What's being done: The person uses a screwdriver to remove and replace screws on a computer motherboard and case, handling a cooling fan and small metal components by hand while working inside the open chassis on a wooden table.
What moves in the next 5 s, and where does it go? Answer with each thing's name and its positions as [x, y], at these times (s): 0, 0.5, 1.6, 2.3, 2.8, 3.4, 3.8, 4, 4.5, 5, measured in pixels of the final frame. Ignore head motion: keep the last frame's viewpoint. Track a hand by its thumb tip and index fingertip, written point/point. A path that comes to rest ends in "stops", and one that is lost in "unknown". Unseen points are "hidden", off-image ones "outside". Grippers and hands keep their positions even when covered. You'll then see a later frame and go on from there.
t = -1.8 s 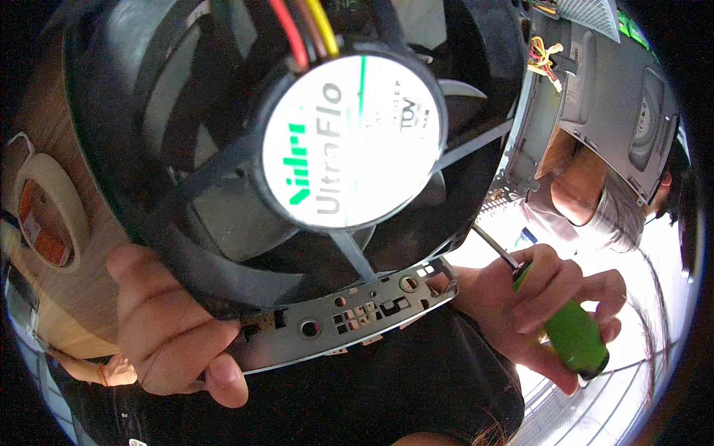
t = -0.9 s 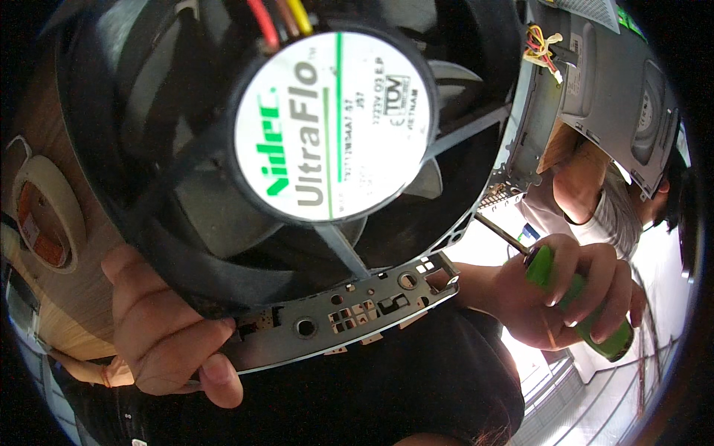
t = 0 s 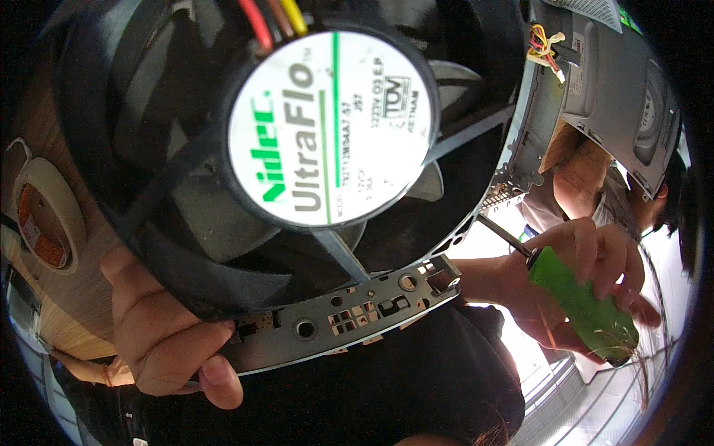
green-handled screwdriver: [560, 283] [554, 279] [561, 243] [560, 226] [556, 222] [565, 231] [563, 234] [563, 244] [542, 257] [540, 245]
left hand: [223, 370]/[216, 327] [210, 360]/[207, 316] [201, 324]/[204, 283] [164, 330]/[169, 287] [142, 330]/[152, 291] [138, 337]/[141, 307] [148, 344]/[152, 315] [146, 336]/[149, 316] [132, 323]/[125, 315] [141, 314]/[140, 294]
right hand: [602, 372]/[637, 329] [586, 379]/[639, 326] [620, 324]/[651, 242] [618, 335]/[653, 237] [636, 298]/[670, 245] [638, 314]/[677, 260] [631, 319]/[674, 267] [621, 358]/[671, 293] [598, 318]/[646, 314] [582, 369]/[633, 291]

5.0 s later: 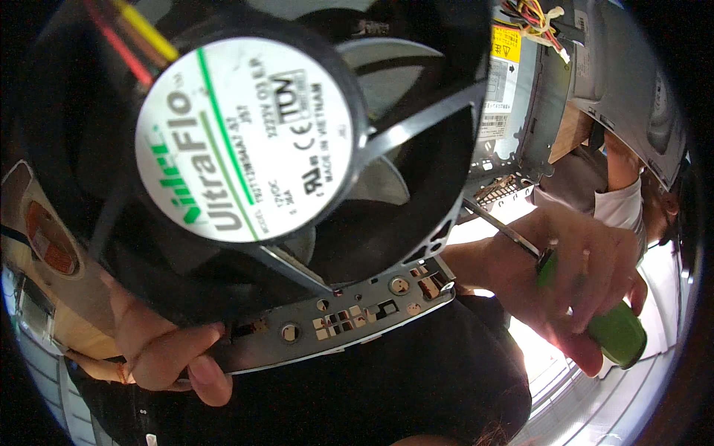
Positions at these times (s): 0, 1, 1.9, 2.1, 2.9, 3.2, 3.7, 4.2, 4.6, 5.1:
green-handled screwdriver: [558, 279] [548, 205] [582, 246] [592, 263] [545, 206] [527, 217] [542, 238] [557, 280] [579, 283] [343, 385]
small metal screw: hidden hidden [456, 219] [490, 249] [59, 239] hidden hidden hidden hidden [73, 214]
left hand: [192, 347]/[190, 330] [204, 292]/[201, 288] [417, 179]/[469, 165] [463, 245]/[516, 201] [61, 243]/[49, 231] [68, 219]/[52, 204] [69, 225]/[53, 211] [55, 233]/[48, 219] [52, 251]/[47, 240] [78, 291]/[67, 288]
right hand: [584, 386]/[630, 329] [638, 203]/[592, 30] [610, 289]/[652, 254] [621, 317]/[649, 300] [593, 242]/[600, 208] [583, 254]/[587, 212] [593, 281]/[607, 239] [588, 368]/[603, 329] [591, 402]/[604, 377] outside

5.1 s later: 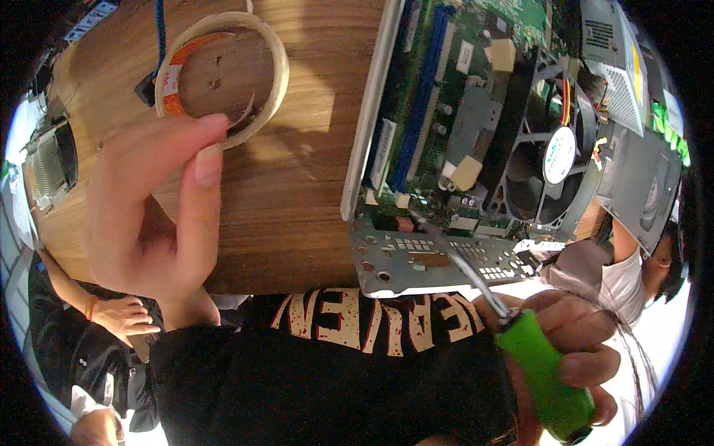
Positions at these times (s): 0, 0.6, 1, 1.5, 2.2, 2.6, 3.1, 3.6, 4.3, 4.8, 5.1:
green-handled screwdriver: [513, 326] [484, 303] [490, 308] [491, 308] [497, 306] [483, 341] hidden hidden hidden [427, 276] [399, 295]
left hand: [200, 145]/[201, 122] [197, 156]/[209, 131] [195, 164]/[203, 136] [200, 170]/[200, 144] [203, 169]/[209, 140] [327, 259]/[350, 191] [401, 219]/[436, 171] [380, 221]/[398, 161] [355, 208]/[357, 142] [348, 227]/[342, 161] [362, 225]/[354, 160]
right hand: outside/[587, 416] [487, 391]/[549, 368] [491, 430]/[588, 382] outside/[588, 400] [467, 431]/[572, 398] [442, 413]/[522, 424] outside outside outside unknown

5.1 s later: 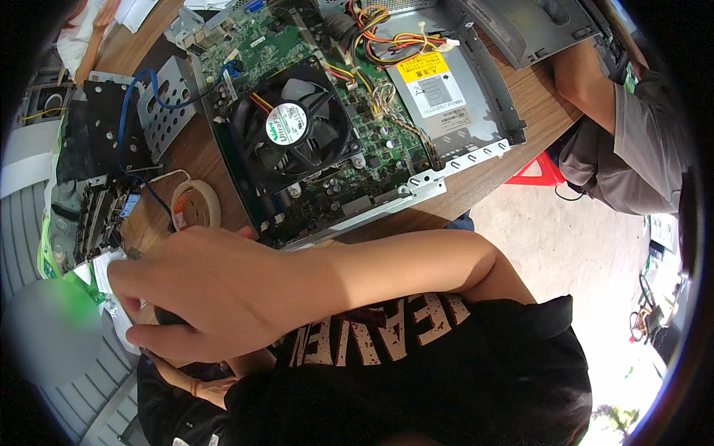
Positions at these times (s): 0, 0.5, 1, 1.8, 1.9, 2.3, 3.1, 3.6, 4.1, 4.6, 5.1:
green-handled screwdriver: [212, 270] [177, 282] [225, 232] [191, 297] [201, 293] [245, 262] [242, 228] [236, 217] [259, 231] [243, 242] [225, 256]
left hand: [259, 257]/[239, 229] [260, 254]/[237, 227] [268, 232]/[229, 212] [236, 211]/[229, 214] [230, 219]/[224, 222] [268, 237]/[275, 229] [258, 219]/[263, 211] [280, 230]/[265, 220] [287, 230]/[282, 221] unknown
right hand: [149, 352]/[158, 313] [197, 316]/[161, 288] [218, 272]/[161, 262] [195, 343]/[189, 245] [194, 349]/[194, 242] [242, 397]/[194, 303] [217, 308]/[187, 270] [228, 326]/[158, 259] [216, 309]/[166, 256] [202, 316]/[159, 294] [205, 312]/[160, 293]

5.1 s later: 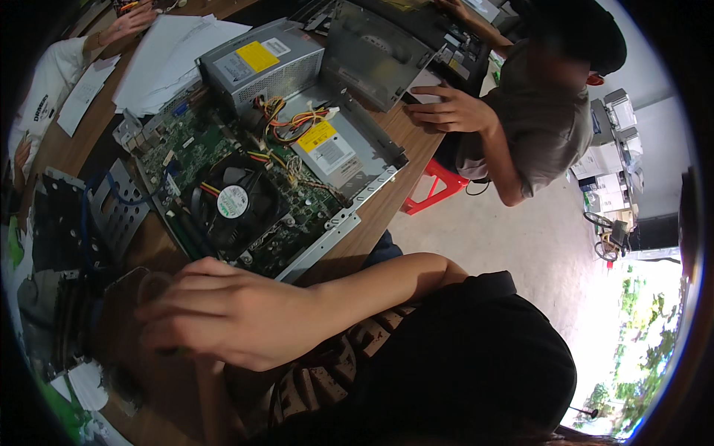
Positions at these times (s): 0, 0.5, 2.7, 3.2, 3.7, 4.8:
green-handled screwdriver: [215, 303] [204, 314] [265, 265] [267, 247] [337, 158] [324, 122]
small metal screw: hidden hidden hidden [186, 321] [130, 296] hidden
right hand: [208, 366]/[166, 345] [215, 372]/[177, 353] [299, 270]/[271, 150] [347, 220]/[289, 128] [385, 129]/[429, 53] [361, 79]/[375, 29]

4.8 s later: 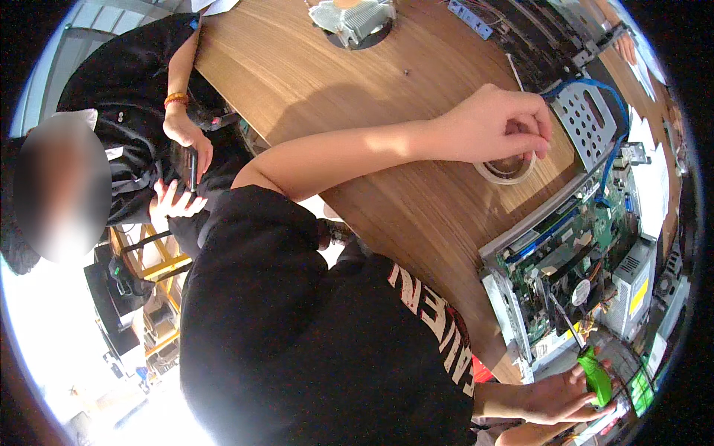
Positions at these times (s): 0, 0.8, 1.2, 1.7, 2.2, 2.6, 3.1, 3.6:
green-handled screwdriver: [583, 351] [582, 351] [582, 354] [583, 354] [585, 358] [594, 381] [622, 350] [640, 263]
left hand: [541, 149]/[543, 138] [532, 144]/[540, 140] [529, 150]/[531, 143] [501, 157]/[501, 155] [498, 153]/[489, 154] [532, 182]/[551, 177] [510, 228]/[548, 202] [502, 233]/[532, 202]
right hand: [597, 394]/[615, 401] [595, 395]/[618, 396] [599, 396]/[616, 402] [598, 393]/[616, 399] [597, 406]/[615, 401] [604, 419]/[613, 424] unknown

